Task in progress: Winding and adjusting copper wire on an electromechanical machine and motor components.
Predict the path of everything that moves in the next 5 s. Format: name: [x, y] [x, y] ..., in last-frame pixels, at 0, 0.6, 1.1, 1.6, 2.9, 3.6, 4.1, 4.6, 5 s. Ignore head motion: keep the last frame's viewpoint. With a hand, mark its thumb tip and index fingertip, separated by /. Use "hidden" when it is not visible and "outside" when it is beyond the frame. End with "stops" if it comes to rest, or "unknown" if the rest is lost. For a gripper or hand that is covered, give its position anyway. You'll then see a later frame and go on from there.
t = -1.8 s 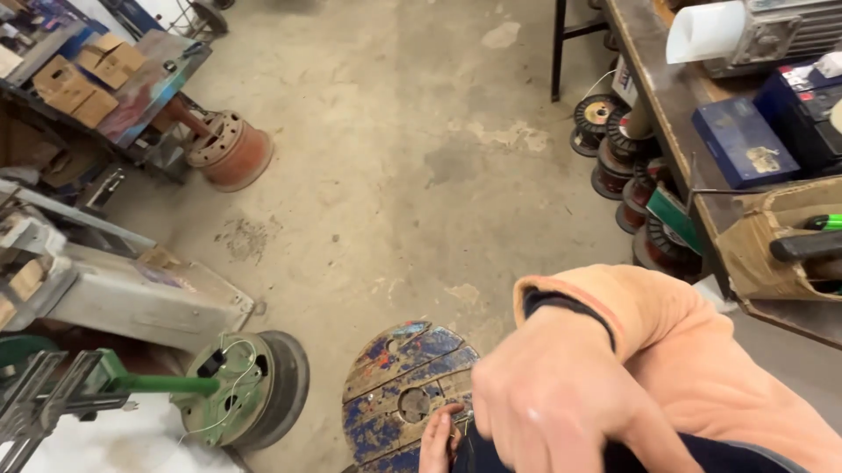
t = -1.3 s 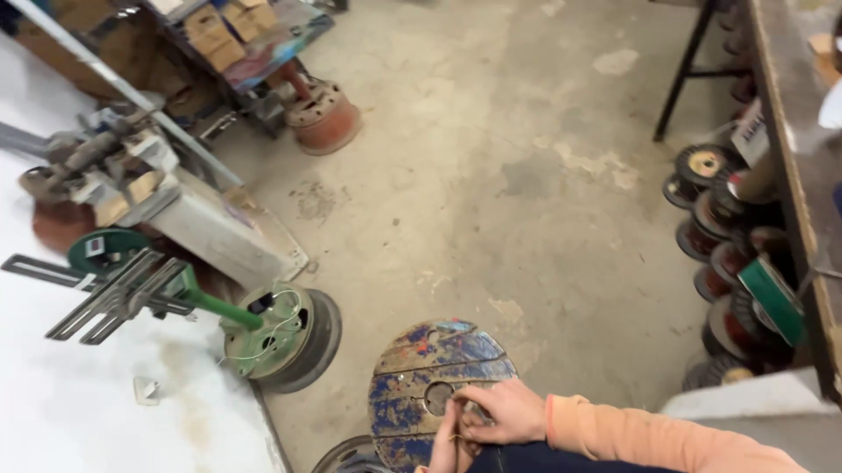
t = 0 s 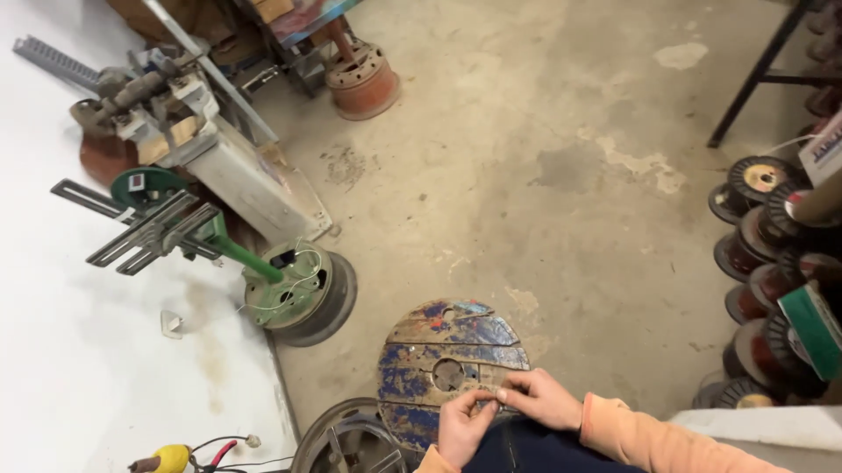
thin yellow rubber band: [497, 399] [487, 395] [494, 397] [485, 419] [493, 423] [490, 430] [485, 437] [484, 466] outside
left hand: [492, 405]/[491, 403] [483, 402]/[483, 405] [484, 403]/[484, 400] [476, 418]/[476, 421] [486, 423]/[490, 423] [479, 434]/[479, 425] [475, 433]/[470, 426] [474, 463]/[469, 454] outside
right hand: [498, 396]/[506, 401] [492, 394]/[494, 392] [505, 383]/[497, 395] [490, 414]/[492, 410] [495, 420]/[498, 417] [498, 436]/[497, 428] [497, 442]/[496, 435] [495, 471]/[496, 462] outside

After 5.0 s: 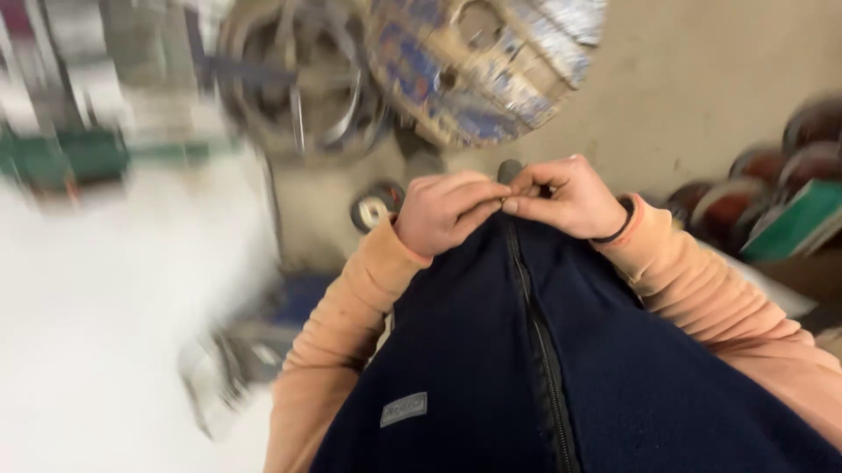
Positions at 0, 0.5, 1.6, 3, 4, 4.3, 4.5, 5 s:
thin yellow rubber band: [491, 257] [484, 345] outside outside outside outside outside outside
left hand: [497, 208]/[505, 195] [473, 362]/[468, 361] outside outside outside outside outside outside
right hand: [511, 210]/[511, 202] [490, 329]/[489, 322] outside outside outside outside outside outside

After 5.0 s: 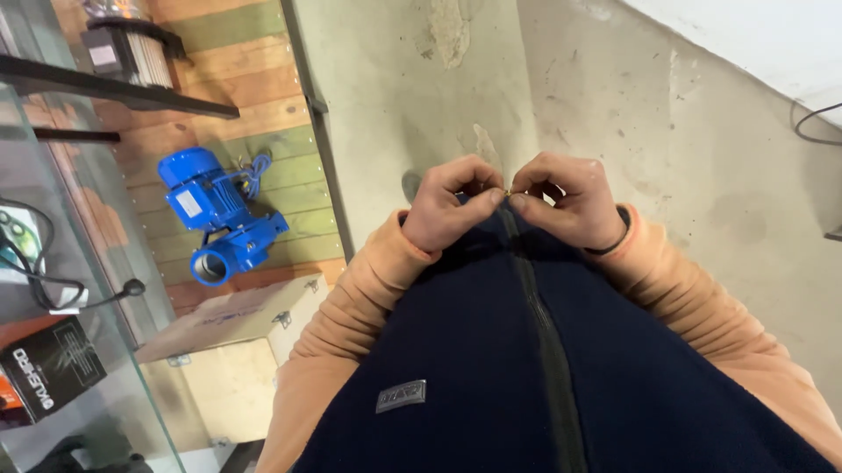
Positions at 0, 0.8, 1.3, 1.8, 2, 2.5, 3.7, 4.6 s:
thin yellow rubber band: [508, 193] [534, 201] [530, 197] [597, 184] [685, 203] outside outside outside
left hand: [498, 194]/[496, 189] [525, 198]/[522, 190] [505, 184]/[509, 176] [557, 153]/[559, 152] [660, 159]/[659, 159] outside outside outside
right hand: [515, 196]/[518, 187] [542, 207]/[547, 199] [551, 191]/[555, 185] [619, 199]/[623, 194] [706, 220]/[712, 217] [835, 336]/[837, 338] outside outside

